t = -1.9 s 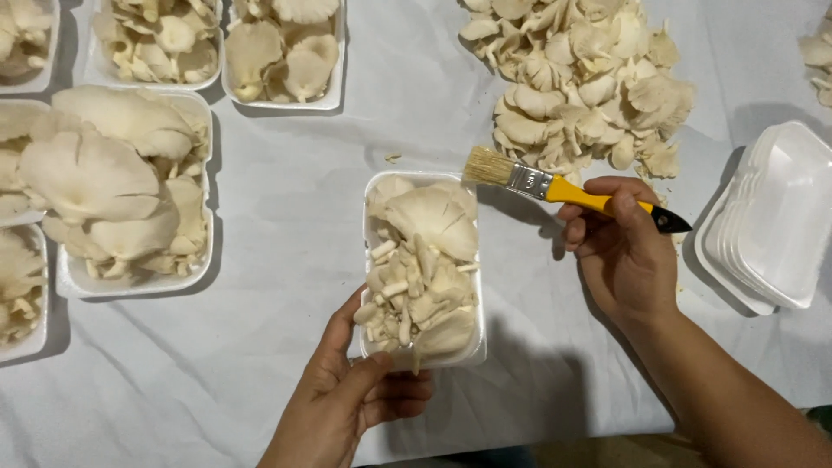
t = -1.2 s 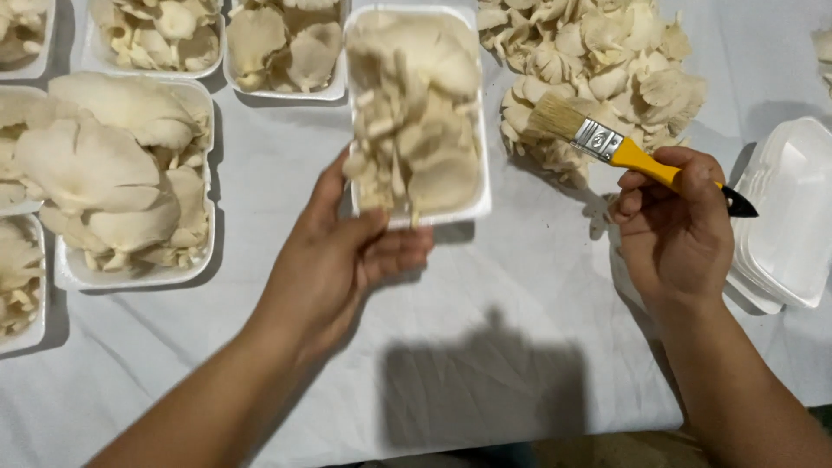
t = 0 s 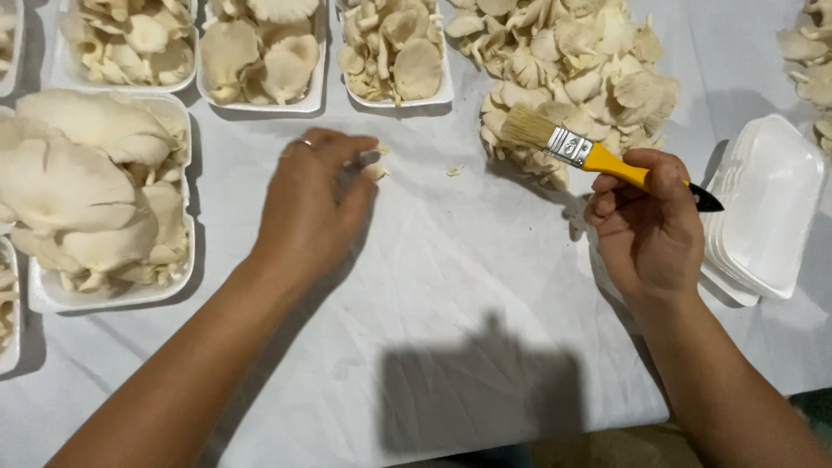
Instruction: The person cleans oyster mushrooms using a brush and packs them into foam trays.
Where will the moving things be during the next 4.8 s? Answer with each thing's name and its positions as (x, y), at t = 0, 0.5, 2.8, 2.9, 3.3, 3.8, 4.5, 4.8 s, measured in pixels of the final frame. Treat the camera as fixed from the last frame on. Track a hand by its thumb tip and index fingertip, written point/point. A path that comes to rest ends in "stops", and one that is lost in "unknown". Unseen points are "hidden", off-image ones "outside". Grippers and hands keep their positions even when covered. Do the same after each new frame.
yellow-handled brush: (606, 160) (669, 134) hidden (817, 174) (765, 114) (584, 156) (592, 145) (593, 145)
small oyster mushroom: hidden hidden hidden hidden hidden (423, 131) (441, 186) (442, 186)
left hand: (364, 176)/(378, 142) (426, 148)/(439, 128) (449, 427)/(431, 371) (484, 391)/(467, 373) (575, 172)/(579, 166) (423, 132)/(423, 109) (430, 183)/(427, 198) (429, 179)/(442, 175)
right hand: (660, 169)/(633, 163) (723, 149)/(693, 141) unknown

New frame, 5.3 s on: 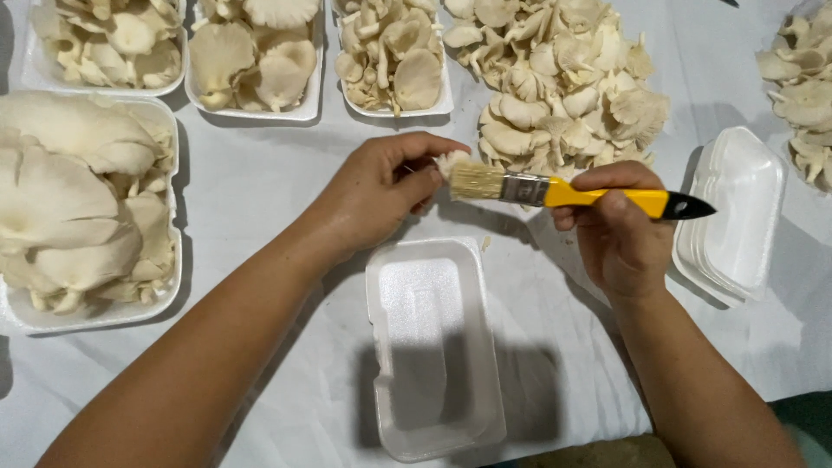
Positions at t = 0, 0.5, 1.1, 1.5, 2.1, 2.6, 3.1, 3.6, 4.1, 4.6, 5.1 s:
yellow-handled brush: (572, 194) (612, 159) (620, 161) (623, 160) (628, 159) (672, 143) (713, 130) (684, 138) (544, 184) (556, 194) (552, 197)
small oyster mushroom: (451, 164) (473, 243) hidden hidden hidden (447, 284) stops
long-stemmed oyster mushroom: hidden hidden hidden hidden hidden hidden hidden (495, 174) (434, 159) (430, 160) (433, 166)
left hand: (439, 176)/(466, 158) (446, 243)/(475, 228) (454, 253)/(473, 265) (454, 248)/(471, 269) (472, 258)/(477, 277) (412, 241)/(419, 236) (467, 170)/(485, 161) (492, 156)/(495, 170) (422, 167)/(432, 126) (421, 163)/(442, 126) (418, 169)/(449, 134)
right hand: (607, 190)/(581, 181) (648, 158)/(633, 155) (657, 158)/(637, 155) (661, 156)/(643, 156) (667, 158)/(647, 155) (710, 149)/(693, 149) (755, 139)/(732, 133) (723, 143)/(699, 140) (574, 193)/(556, 178) (593, 208)/(573, 188) (576, 214)/(565, 195)

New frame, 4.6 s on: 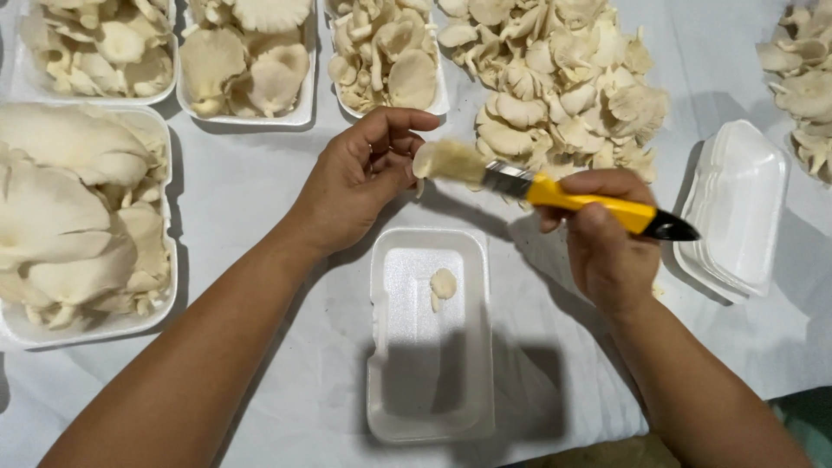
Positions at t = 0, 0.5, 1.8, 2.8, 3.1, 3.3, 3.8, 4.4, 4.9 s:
yellow-handled brush: (553, 194) (549, 197) (623, 153) (640, 162) (685, 146) (692, 145) (684, 142) (603, 189) (659, 162)
long-stemmed oyster mushroom: (424, 162) (427, 168) hidden hidden hidden hidden (408, 268) stops
tiny oyster mushroom piece: hidden hidden hidden hidden hidden hidden (527, 158) (472, 194) (459, 322)
left hand: (415, 165)/(436, 127) (412, 171)/(442, 135) (494, 237)/(484, 195) (442, 274)/(422, 293) (468, 200)/(473, 211) (511, 200)/(506, 208) (523, 162)/(536, 151) (471, 191)/(481, 173) (452, 287)/(470, 305)
right hand: (591, 207)/(570, 187) (574, 213)/(562, 194) (649, 160)/(639, 147) (679, 158)/(660, 161) (725, 152)/(707, 156) (732, 150)/(714, 152) (720, 150)/(705, 152) (657, 186)/(626, 175) (703, 157)/(680, 162)

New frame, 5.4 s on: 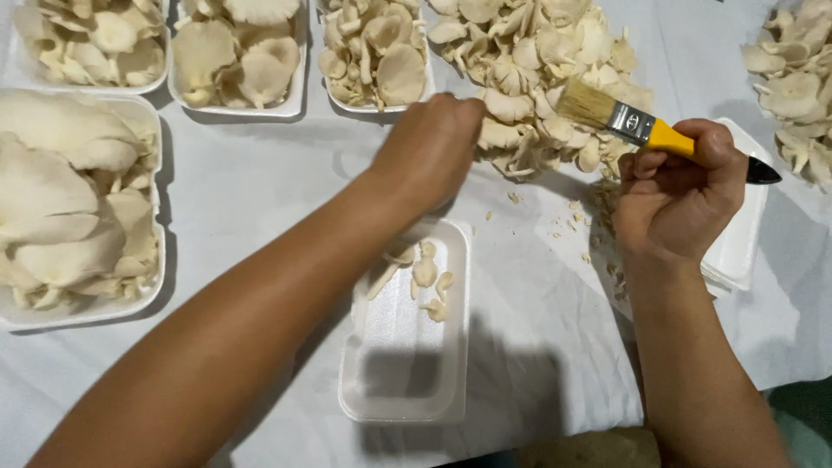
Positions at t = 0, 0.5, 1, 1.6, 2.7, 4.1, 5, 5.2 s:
yellow-handled brush: (668, 135) (552, 169) (528, 176) (553, 179) (718, 130) (697, 134) (629, 183) (623, 178)
round-capped oyster mushroom: hidden (427, 164) (423, 179) (422, 171) hidden (428, 261) stops
fan-shaped oyster mushroom: hidden hidden hidden hidden hidden hidden (425, 134) (424, 155)
left hand: (456, 132)/(466, 155) (403, 172)/(410, 172) (403, 172)/(411, 178) (397, 169)/(407, 176) (424, 259)/(447, 273) (491, 184)/(497, 160) (400, 138)/(426, 113) (397, 150)/(433, 140)
right hand: (704, 140)/(687, 143) (575, 166)/(563, 161) (542, 172)/(536, 165) (562, 182)/(554, 175) (755, 142)/(742, 141) (735, 146)/(719, 145) (668, 174)/(649, 175) (667, 173)/(650, 173)

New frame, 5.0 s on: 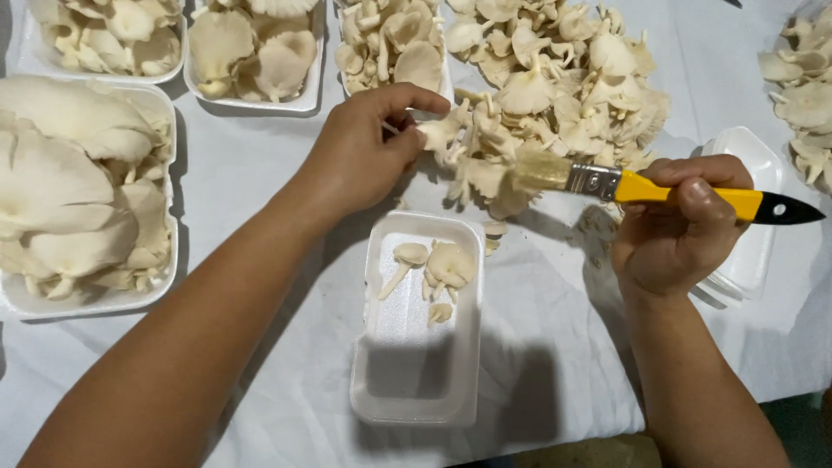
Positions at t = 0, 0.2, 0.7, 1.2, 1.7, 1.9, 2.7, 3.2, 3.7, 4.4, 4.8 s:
yellow-handled brush: (650, 190) (645, 185) (563, 209) (603, 197) (637, 186) (624, 186) (629, 187) (632, 187) (637, 184) stops
white foam tray: (419, 317) (419, 317) (419, 317) (419, 317) (419, 317) (419, 317) (419, 317) (419, 317) (419, 317) (419, 317) (422, 350)
fan-shaped oyster mushroom: (443, 134) (441, 155) (441, 162) (460, 139) (469, 222) (442, 310) (428, 340) stops
left hand: (419, 137)/(446, 113) (415, 149)/(452, 140) (420, 154)/(475, 140) (429, 155)/(458, 123) (453, 223)/(478, 226) (407, 312)/(448, 323) (364, 229)/(415, 228) (367, 243)/(398, 271) (393, 233)/(384, 254) (437, 300)/(433, 278) (390, 238)/(420, 242)
right hand: (692, 182)/(671, 182) (692, 181)/(672, 181) (591, 222)/(577, 204) (631, 219)/(620, 201) (666, 186)/(656, 180) (653, 189)/(645, 183) (656, 189)/(650, 184) (659, 188)/(654, 184) (665, 183)/(657, 180) stops

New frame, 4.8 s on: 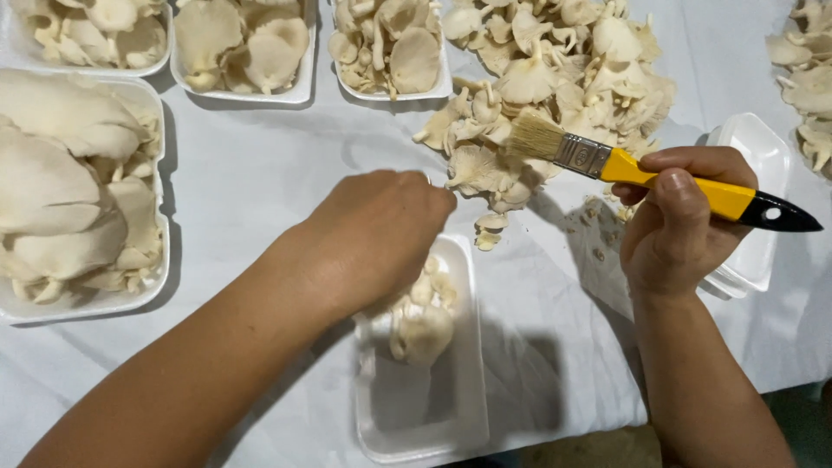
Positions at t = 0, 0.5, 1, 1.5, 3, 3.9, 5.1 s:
yellow-handled brush: (643, 172) (651, 173) (649, 173) (659, 172) (662, 169) (662, 171) (669, 169)
white foam tray: (421, 347) (415, 298) stops
fan-shaped oyster mushroom: (421, 331) (421, 331) (421, 331) (421, 331) (421, 331) (425, 274) hidden
left hand: (387, 232)/(417, 236) (488, 254)/(464, 257) (342, 261)/(391, 234) (404, 274)/(432, 284) (301, 197)/(314, 243) (436, 336)/(444, 346) (416, 309)/(433, 319)
right hand: (673, 170)/(666, 168) (681, 170)/(671, 168) (679, 171)/(667, 168) (691, 170)/(679, 168) (693, 168)/(682, 166) (693, 172)/(684, 168) (702, 167)/(693, 166)

